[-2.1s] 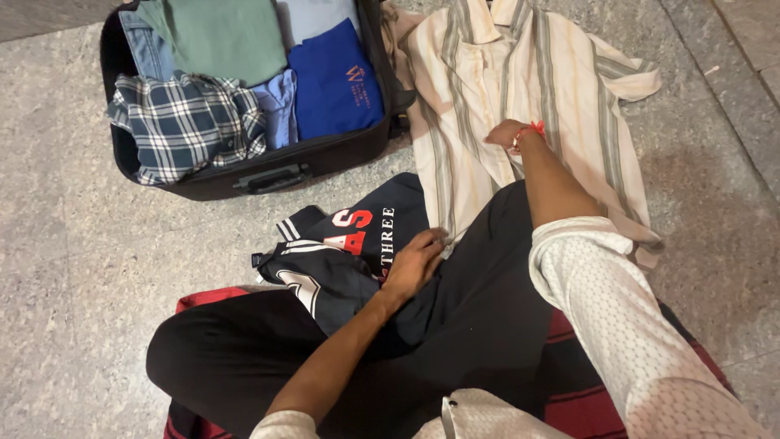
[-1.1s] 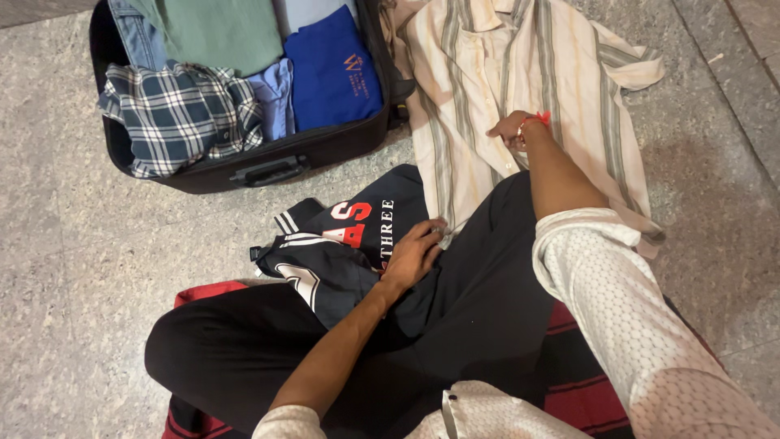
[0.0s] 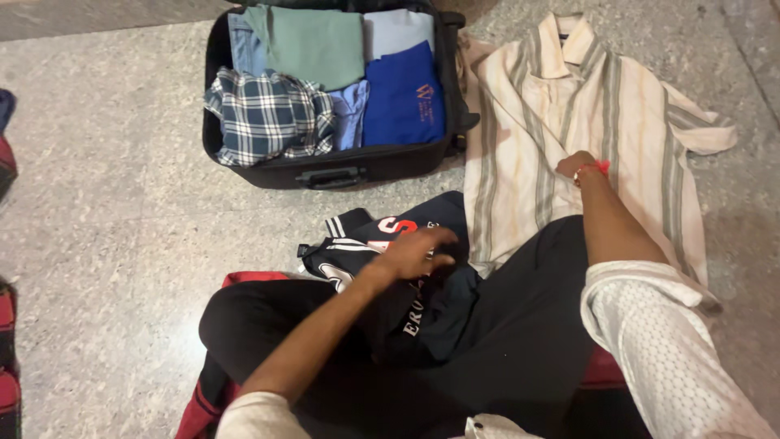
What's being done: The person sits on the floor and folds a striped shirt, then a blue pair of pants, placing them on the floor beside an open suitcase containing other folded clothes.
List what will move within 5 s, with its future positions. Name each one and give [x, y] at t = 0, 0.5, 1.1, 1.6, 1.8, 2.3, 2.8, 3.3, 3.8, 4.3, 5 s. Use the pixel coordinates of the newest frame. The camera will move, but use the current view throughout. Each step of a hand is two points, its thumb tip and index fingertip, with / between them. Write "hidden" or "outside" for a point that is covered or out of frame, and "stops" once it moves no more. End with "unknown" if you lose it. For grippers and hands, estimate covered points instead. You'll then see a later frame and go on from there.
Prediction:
blue drawstring pants: [403, 98] [403, 98] [393, 97] [394, 102] [399, 100] [375, 111] [379, 156] [394, 157] [373, 135] [375, 135] [367, 130]
left hand: [450, 263]/[454, 240] [331, 190]/[287, 133] [341, 194]/[292, 135] [343, 191]/[296, 134] [344, 194]/[297, 135] [341, 191]/[298, 136] [348, 196]/[328, 147] [361, 212]/[365, 153] [397, 191]/[376, 157] [310, 167]/[302, 157] [297, 164]/[261, 160]
right hand: [553, 169]/[559, 168] [520, 119]/[517, 112] [399, 108]/[436, 56] [402, 133]/[409, 99] [404, 112]/[446, 67] [402, 139]/[411, 101] [396, 190]/[398, 162] [418, 167]/[436, 133] [415, 156]/[390, 137] [472, 134]/[455, 109] [470, 140]/[467, 107]

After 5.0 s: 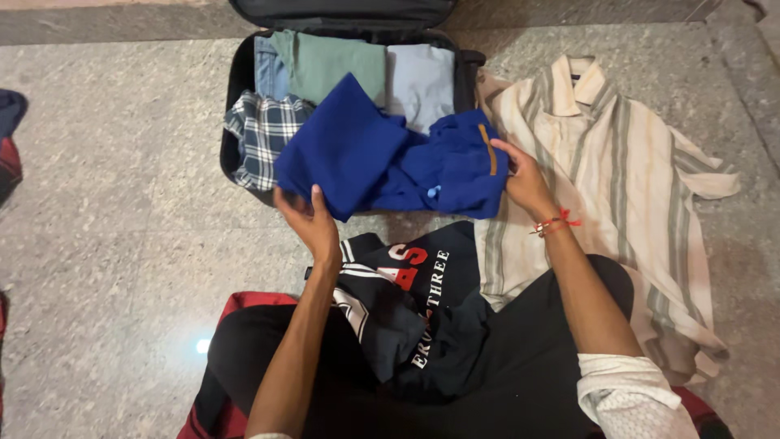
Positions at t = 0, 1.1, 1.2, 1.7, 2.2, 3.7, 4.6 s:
blue drawstring pants: [390, 159] [409, 160] [408, 160] [376, 151] [377, 151] [388, 179] [449, 229]
left hand: [318, 189]/[282, 183] [325, 183]/[324, 179] [313, 176]/[316, 174] [276, 178]/[247, 188] [307, 184]/[301, 174] [303, 221]/[317, 201] [410, 219]/[409, 208]
right hand: [488, 173]/[487, 141] [507, 160]/[501, 145] [508, 160]/[500, 145] [509, 156]/[500, 145] [509, 155]/[500, 146] [484, 158]/[489, 144] [469, 165]/[452, 155]

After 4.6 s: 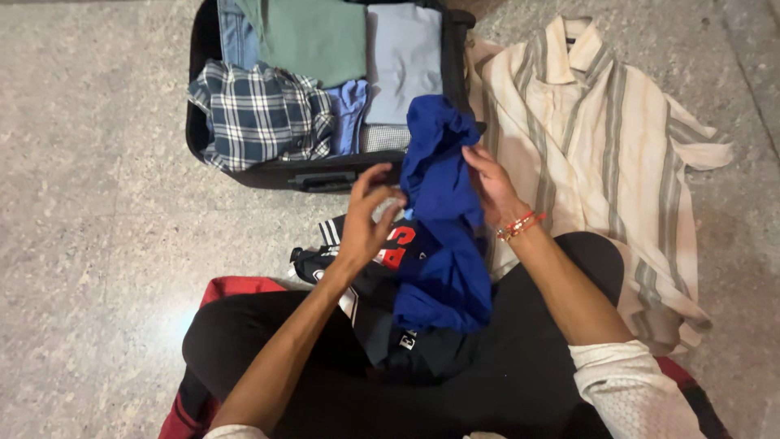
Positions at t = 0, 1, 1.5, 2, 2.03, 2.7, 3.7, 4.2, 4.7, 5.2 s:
blue drawstring pants: [444, 213] [444, 223] [462, 201] [378, 159] [378, 157] [413, 197] [406, 195] [396, 200] [391, 193] [395, 176]
left hand: [403, 206]/[402, 194] [382, 191]/[385, 176] [417, 283]/[428, 266] [244, 167]/[272, 149] [246, 167]/[271, 149] [385, 211]/[382, 193] [379, 188]/[359, 176] [369, 179]/[382, 177] [330, 165]/[345, 159] [324, 179]/[327, 166]
right hand: [465, 145]/[446, 133] [455, 167]/[452, 152] [502, 127]/[517, 110] [539, 107]/[533, 89] [531, 111]/[531, 90] [456, 165]/[457, 124] [439, 166]/[453, 162] [438, 165]/[437, 155] [466, 153]/[469, 145] [524, 123]/[511, 122]

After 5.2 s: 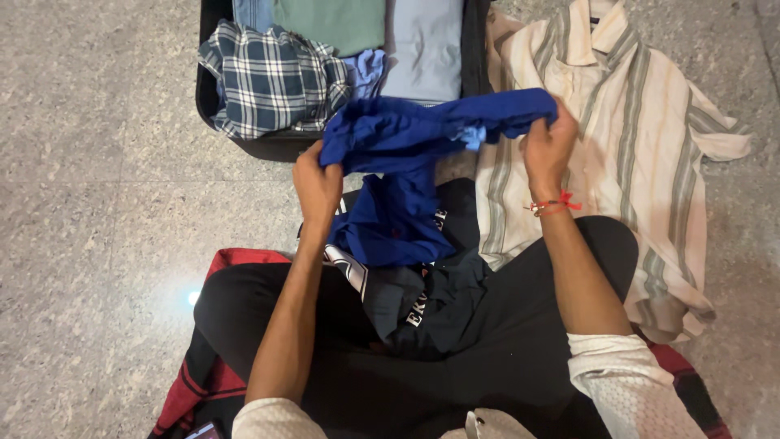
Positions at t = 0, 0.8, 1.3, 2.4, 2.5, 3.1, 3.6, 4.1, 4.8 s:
blue drawstring pants: [405, 159] [419, 174] [426, 180] [387, 77] [385, 78] [378, 82] [384, 81] stops
left hand: [332, 158]/[335, 146] [366, 170]/[376, 150] [375, 200]/[378, 168] [245, 45]/[225, 38] [277, 82]/[271, 82] [398, 195]/[389, 179] [380, 175]/[378, 158] [397, 178]/[399, 195] [404, 186]/[406, 193]
right hand: [539, 109]/[526, 108] [544, 108]/[521, 98] [584, 109]/[576, 105] [581, 33]/[588, 13] [552, 67]/[553, 52] [404, 177]/[417, 181] [422, 155]/[417, 167] [413, 170]/[415, 167] [414, 175]/[415, 177]

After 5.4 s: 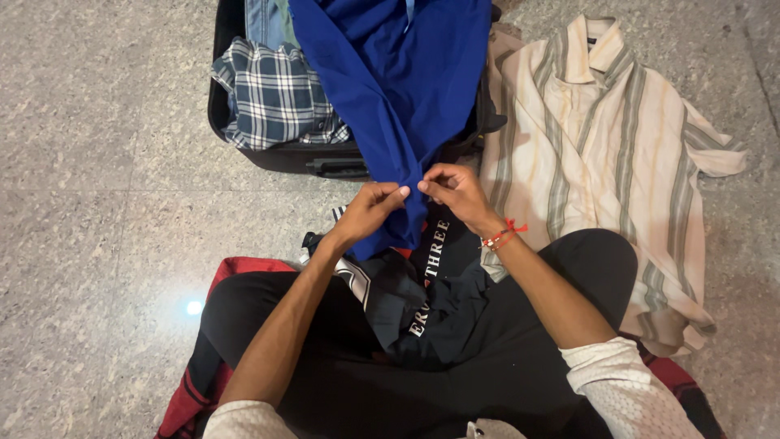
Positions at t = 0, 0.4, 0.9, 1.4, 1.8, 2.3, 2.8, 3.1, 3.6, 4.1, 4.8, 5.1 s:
blue drawstring pants: [392, 104] [395, 109] [393, 123] [383, 111] [383, 116] [382, 119] [384, 117] [395, 130] [391, 136] [393, 147] [398, 151] [399, 152]
left hand: [407, 191]/[402, 209] [354, 153]/[367, 170] [252, 142]/[271, 130] [389, 171]/[384, 161] [427, 223]/[421, 195] [410, 257]/[415, 248] [424, 251]/[434, 236] [487, 385]/[511, 363] [347, 226]/[352, 203] [359, 294]/[386, 267] [358, 178]/[322, 151] [337, 177]/[323, 169]
right hand: [421, 183]/[425, 186] [464, 149]/[461, 156] [554, 122]/[540, 120] [531, 122]/[519, 117] [509, 138]/[508, 142] [538, 125]/[534, 132] [558, 122]/[551, 130] [570, 126]/[579, 124] [401, 215]/[400, 207] [397, 217]/[381, 219] [429, 183]/[442, 157] [453, 171]/[477, 134]

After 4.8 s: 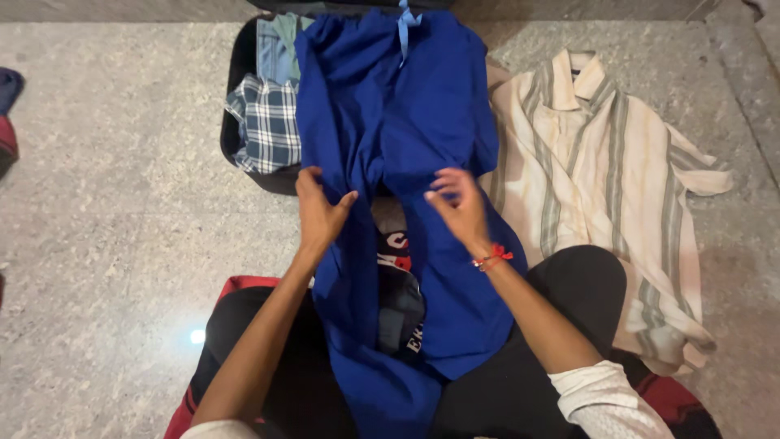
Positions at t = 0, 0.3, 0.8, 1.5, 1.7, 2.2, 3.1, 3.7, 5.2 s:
blue drawstring pants: [396, 171] [399, 173] [399, 184] [402, 188] [402, 198] [406, 210] [406, 232] [406, 250] [407, 257]
left hand: [358, 196]/[325, 171] [340, 197]/[328, 190] [301, 174]/[317, 176] [323, 178]/[331, 173] [314, 177]/[332, 179] [328, 180]/[346, 176] [326, 181]/[297, 173] [310, 186]/[265, 176] [385, 188]/[379, 175]
right hand: [425, 201]/[438, 177] [450, 190]/[471, 155] [481, 175]/[478, 185] [469, 175]/[472, 167] [465, 180]/[466, 173] [480, 168]/[476, 154] [452, 177]/[472, 161] [437, 189]/[451, 171] [406, 203]/[406, 195]

